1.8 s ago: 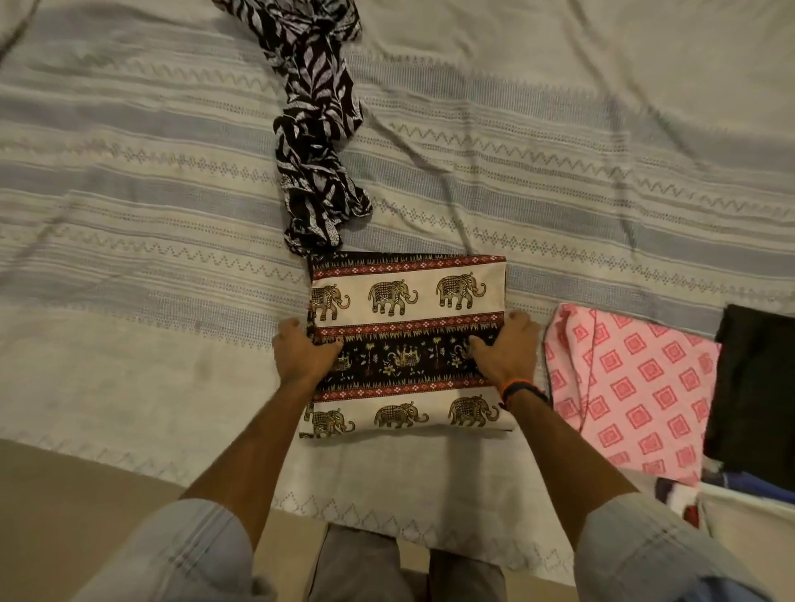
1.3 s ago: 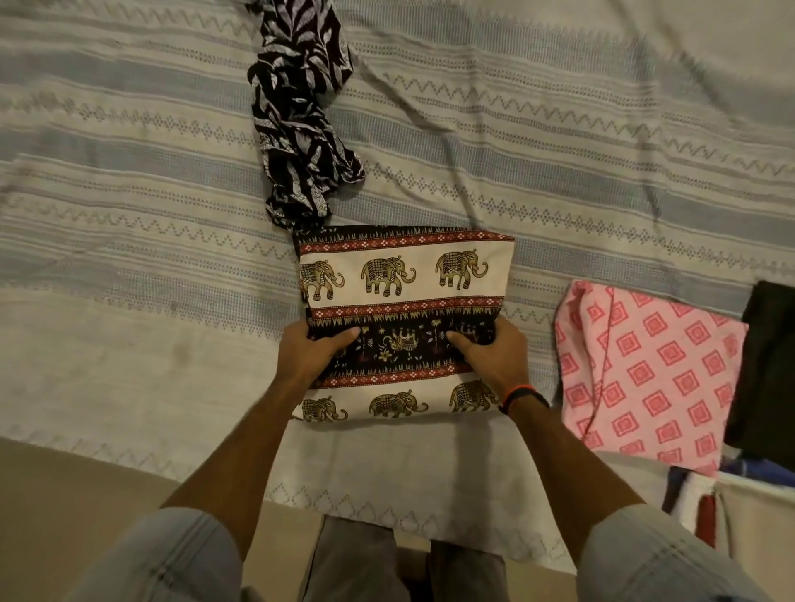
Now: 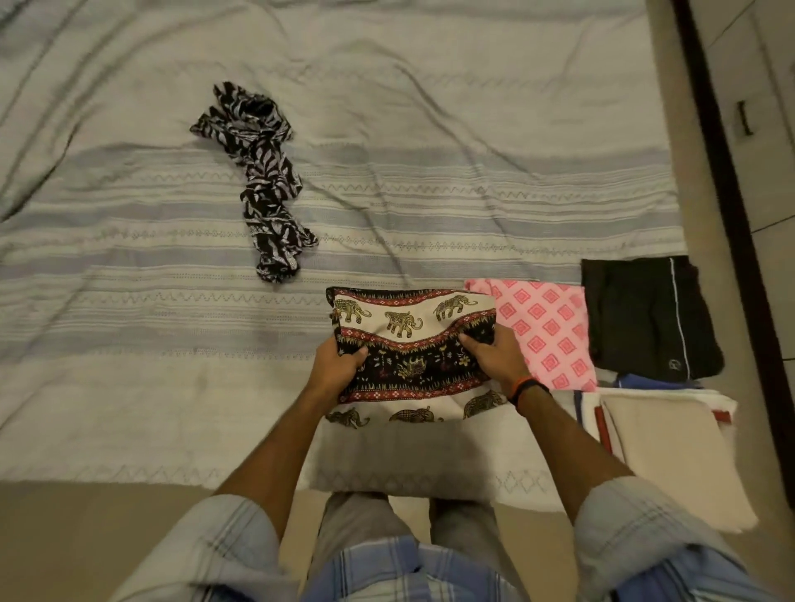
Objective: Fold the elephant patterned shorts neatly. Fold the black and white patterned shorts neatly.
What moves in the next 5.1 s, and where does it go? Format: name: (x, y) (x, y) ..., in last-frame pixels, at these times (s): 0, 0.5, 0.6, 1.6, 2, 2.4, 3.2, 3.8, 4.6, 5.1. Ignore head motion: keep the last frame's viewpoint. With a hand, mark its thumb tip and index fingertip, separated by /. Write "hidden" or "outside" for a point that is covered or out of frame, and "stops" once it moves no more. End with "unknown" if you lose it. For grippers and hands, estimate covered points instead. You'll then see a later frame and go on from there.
elephant patterned shorts: (412, 357) (593, 342) (609, 334) (564, 320) outside stops
black and white leaf patterned shorts: (267, 180) (267, 180) (267, 180) (267, 180) (267, 180) (267, 180) (251, 167) (232, 173) (239, 295) (249, 371)
left hand: (367, 351)/(362, 334) (484, 339)/(474, 323) (497, 333)/(488, 318) (510, 349)/(484, 326) (503, 336)/(473, 316) (398, 318)/(374, 302) (257, 251)/(248, 250) (215, 221)/(243, 235) (233, 273)/(242, 253) (99, 330)/(158, 287)
right hand: (455, 329)/(467, 318) (578, 328)/(581, 322) (591, 325)/(593, 318) (558, 342)/(563, 323) (559, 325)/(562, 309) (465, 300)/(468, 285) (286, 232)/(294, 223) (256, 246)/(245, 236) (257, 200)/(223, 246) (77, 284)/(98, 257)

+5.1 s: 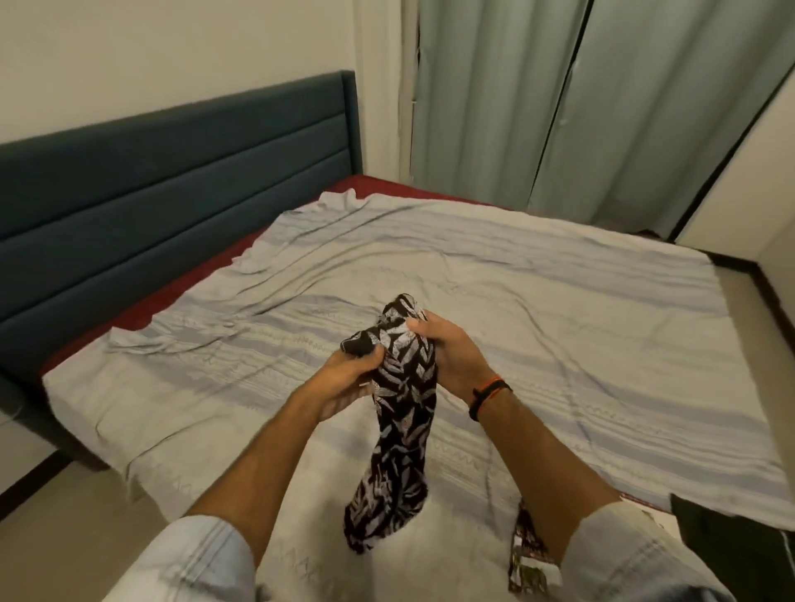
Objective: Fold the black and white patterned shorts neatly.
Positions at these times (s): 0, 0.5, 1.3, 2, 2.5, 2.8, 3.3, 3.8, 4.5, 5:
black and white leaf patterned shorts: (402, 416) (375, 388) (389, 373) (377, 411) (385, 383) (351, 404) (343, 409) (353, 399) (354, 387) (352, 352)
left hand: (391, 345)/(391, 349) (357, 318)/(355, 289) (369, 291)/(369, 266) (375, 318)/(383, 315) (371, 372)/(366, 369) (357, 324)/(366, 311) (355, 330)/(370, 329) (353, 351)/(354, 347) (329, 308)/(330, 315) (357, 289)/(344, 273)
right hand: (398, 325)/(388, 324) (351, 310)/(362, 309) (373, 354)/(374, 347) (361, 348)/(369, 359) (392, 312)/(393, 304) (363, 328)/(365, 336) (384, 303)/(392, 317) (399, 312)/(389, 312) (426, 307)/(429, 298) (338, 304)/(353, 326)

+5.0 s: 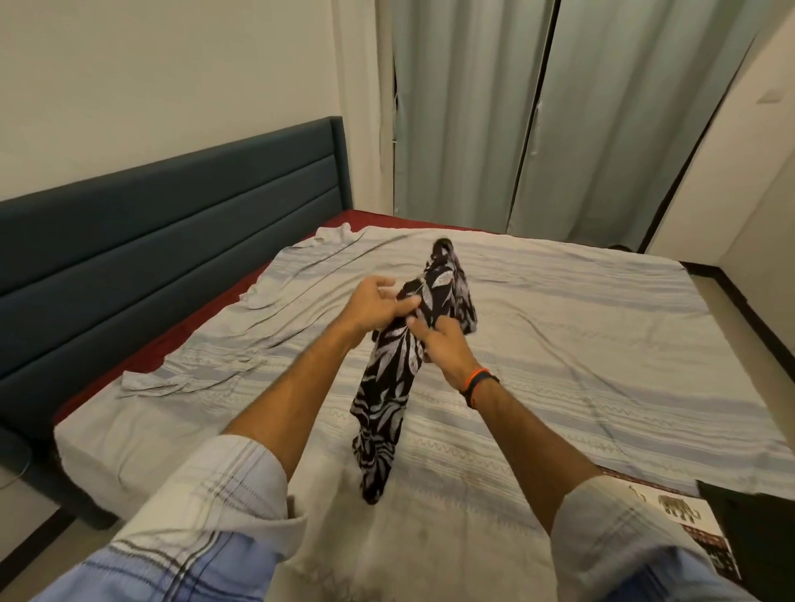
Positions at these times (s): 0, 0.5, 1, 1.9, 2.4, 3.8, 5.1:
black and white leaf patterned shorts: (395, 366) (404, 421) (403, 420) (373, 431) (400, 415) (427, 268) (435, 276)
left hand: (421, 299)/(400, 288) (394, 332)/(402, 340) (414, 362)/(406, 350) (403, 347)/(387, 326) (424, 347)/(407, 334) (341, 105)/(325, 124) (437, 127)/(420, 137)
right hand: (402, 315)/(412, 336) (399, 335)/(414, 342) (421, 323)/(417, 329) (407, 341)/(410, 331) (410, 311)/(425, 324) (525, 112)/(532, 115) (447, 133)/(466, 144)

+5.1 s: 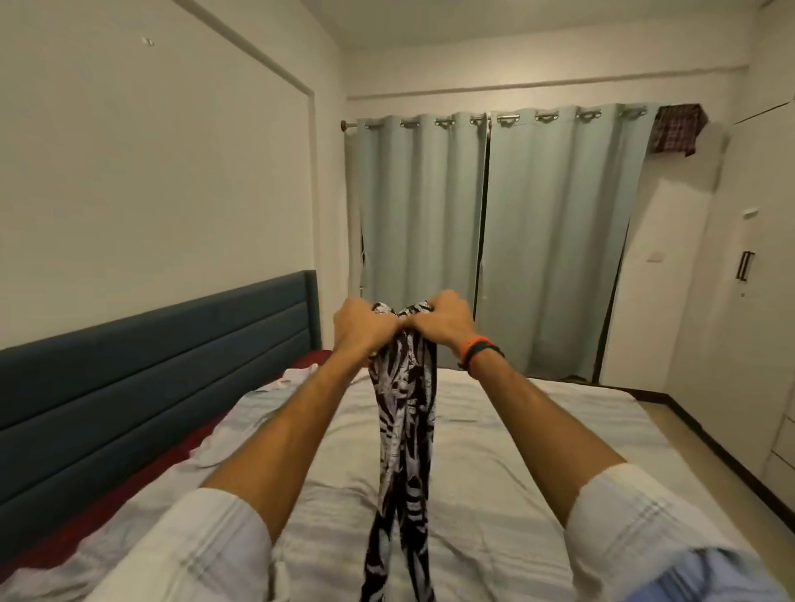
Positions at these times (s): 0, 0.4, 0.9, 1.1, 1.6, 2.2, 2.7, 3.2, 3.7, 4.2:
black and white leaf patterned shorts: (405, 447) (394, 478) (396, 456) (401, 454) (382, 458) (388, 419) (424, 445) (446, 488) (446, 487) (415, 432)
left hand: (400, 318)/(387, 327) (404, 381)/(412, 365) (379, 355)/(347, 341) (382, 349)/(379, 350) (370, 335)/(361, 333) (364, 256)/(355, 263) (399, 251)/(389, 258) (405, 275)/(394, 282) (406, 288)/(397, 293) (386, 292)/(378, 312)
right hand: (408, 319)/(424, 330) (395, 341)/(408, 346) (415, 318)/(407, 307) (433, 311)/(424, 302) (436, 324)/(453, 330) (447, 252)/(451, 267) (517, 252)/(522, 264) (531, 270)/(528, 284) (527, 286)/(528, 301) (473, 295)/(473, 306)

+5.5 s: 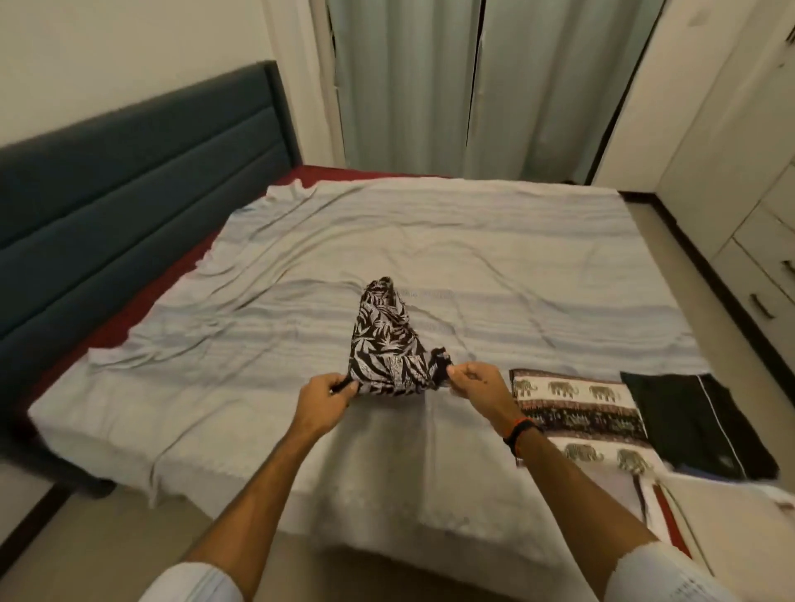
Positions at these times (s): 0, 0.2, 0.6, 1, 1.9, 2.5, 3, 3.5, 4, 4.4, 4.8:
black and white leaf patterned shorts: (388, 345) (385, 385) (386, 434) (396, 454) (395, 404) (388, 374) (390, 379) (391, 388) (393, 383) (402, 402) (408, 398)
left hand: (356, 387)/(356, 397) (356, 455)/(355, 462) (359, 532)/(357, 537) (368, 560)/(363, 568) (371, 488)/(375, 495) (362, 395)/(363, 401) (380, 437)/(364, 431) (374, 481)/(350, 488) (366, 470)/(360, 473) (369, 469)/(367, 474) (373, 449)/(370, 452)
right hand: (448, 373)/(451, 393) (451, 443)/(447, 456) (460, 514)/(457, 529) (475, 536)/(473, 552) (457, 471)/(454, 476) (427, 384)/(425, 389) (416, 428)/(423, 426) (433, 466)/(454, 465) (441, 453)/(444, 455) (453, 457)/(455, 463) (461, 435)/(462, 438)

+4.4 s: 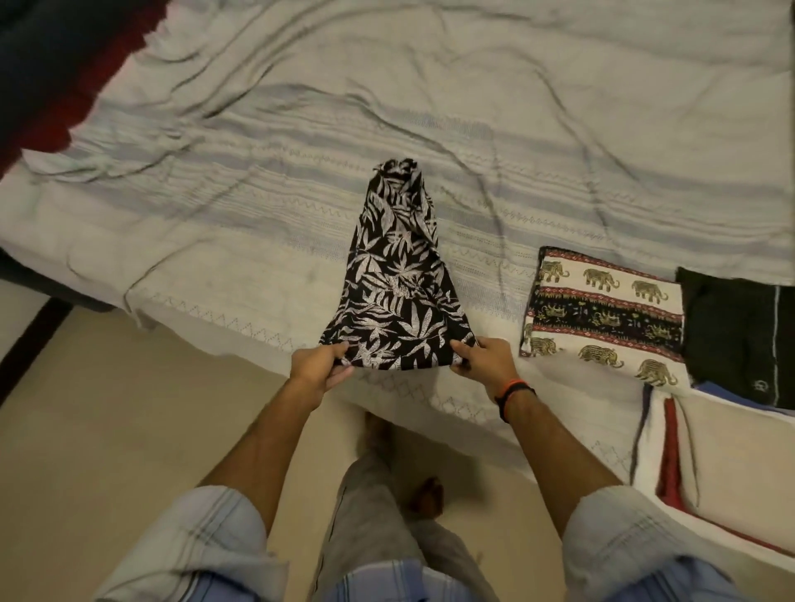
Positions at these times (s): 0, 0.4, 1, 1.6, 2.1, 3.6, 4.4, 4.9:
black and white leaf patterned shorts: (397, 276) (405, 274) (403, 259) (396, 214) (396, 215) (427, 220) (627, 298) (640, 300)
left hand: (348, 347)/(345, 352) (352, 330)/(349, 332) (354, 316)/(352, 317) (348, 195)/(345, 202) (365, 200)/(353, 204) (410, 216)/(405, 204) (605, 288)/(590, 270) (616, 290)/(595, 276)
right hand: (449, 346)/(451, 352) (465, 327)/(466, 329) (465, 313)/(469, 316) (446, 195)/(445, 200) (429, 204)/(437, 208) (448, 217)/(454, 210) (663, 285)/(668, 281) (678, 301)/(682, 298)

